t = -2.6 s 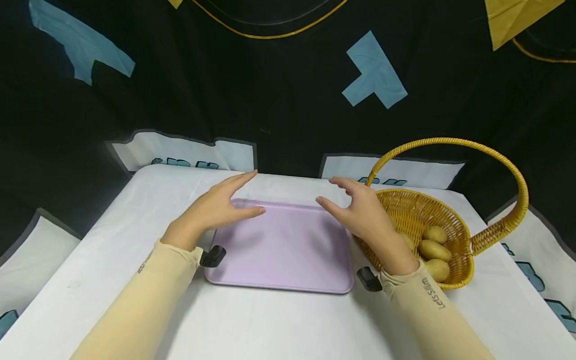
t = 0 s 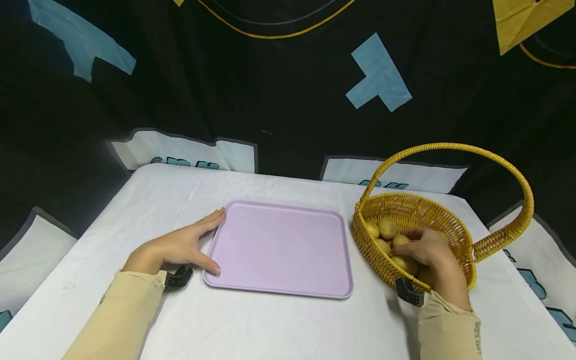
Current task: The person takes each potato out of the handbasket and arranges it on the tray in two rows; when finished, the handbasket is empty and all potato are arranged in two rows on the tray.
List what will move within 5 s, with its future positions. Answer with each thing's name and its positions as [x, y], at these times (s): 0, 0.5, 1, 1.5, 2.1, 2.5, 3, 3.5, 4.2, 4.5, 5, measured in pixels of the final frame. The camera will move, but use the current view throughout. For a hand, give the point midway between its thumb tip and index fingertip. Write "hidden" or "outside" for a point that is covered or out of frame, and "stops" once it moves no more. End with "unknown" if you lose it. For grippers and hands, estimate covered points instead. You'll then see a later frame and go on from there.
small round yellow potato: [401, 243] [400, 242] [402, 230] [389, 216] [344, 215] [303, 217] [257, 212] [242, 213] stops
right hand: [388, 242] [387, 241] [389, 226] [375, 213] [329, 214] [289, 218] [245, 215] [231, 214] [235, 214] [240, 211] [269, 223]

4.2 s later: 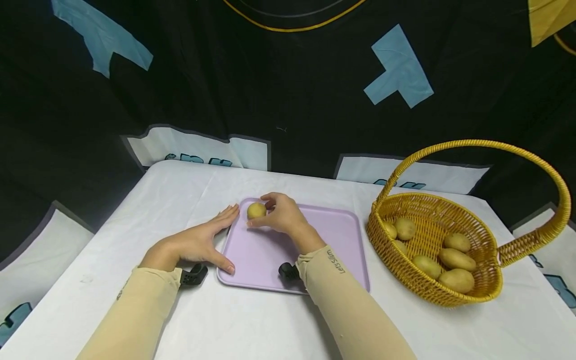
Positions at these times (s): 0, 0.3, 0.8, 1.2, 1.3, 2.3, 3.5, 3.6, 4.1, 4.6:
right hand: [248, 211] [254, 209] [284, 221] [329, 223] [342, 219] [391, 219] [389, 226] stops

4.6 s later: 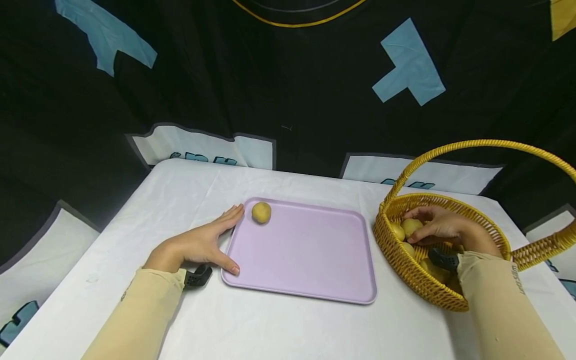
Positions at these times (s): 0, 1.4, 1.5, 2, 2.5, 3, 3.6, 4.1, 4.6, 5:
plump yellow potato: [412, 228] [413, 223] [414, 221] [418, 212] [409, 213] [363, 220] [311, 218] [290, 216] [285, 215] [285, 215]
right hand: [396, 229] [399, 222] [399, 221] [405, 210] [394, 212] [351, 221] [298, 218] [279, 217] [274, 215] [275, 213]

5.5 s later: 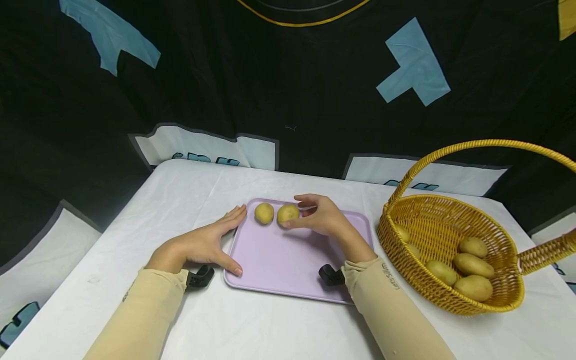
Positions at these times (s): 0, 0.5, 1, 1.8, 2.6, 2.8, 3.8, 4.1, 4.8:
right hand: [282, 211] [294, 215] [326, 220] [392, 214] [387, 227] [387, 229] stops

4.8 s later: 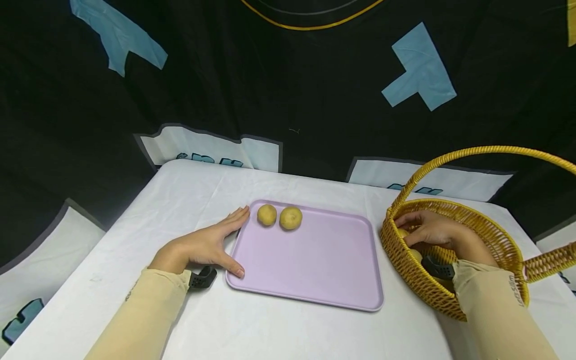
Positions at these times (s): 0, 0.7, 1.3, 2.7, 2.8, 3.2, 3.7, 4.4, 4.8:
small bright yellow potato: [402, 236] [404, 232] [418, 216] [339, 220] [336, 219] [324, 220] [317, 223] stops
right hand: [388, 236] [389, 230] [403, 213] [325, 219] [322, 219] [311, 219] [306, 221] stops

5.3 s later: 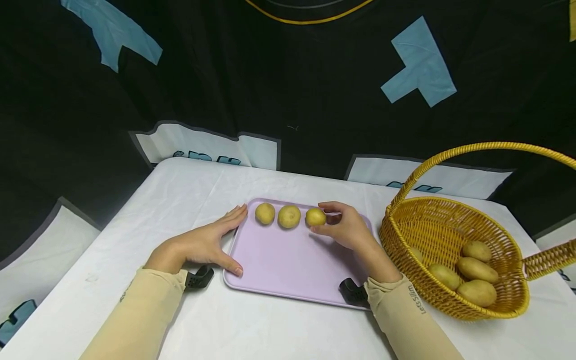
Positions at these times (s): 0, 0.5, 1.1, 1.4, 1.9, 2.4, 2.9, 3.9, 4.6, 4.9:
right hand: [307, 217] [319, 208] [378, 210] [394, 215] [395, 231] [397, 243] [397, 249] [397, 254] stops

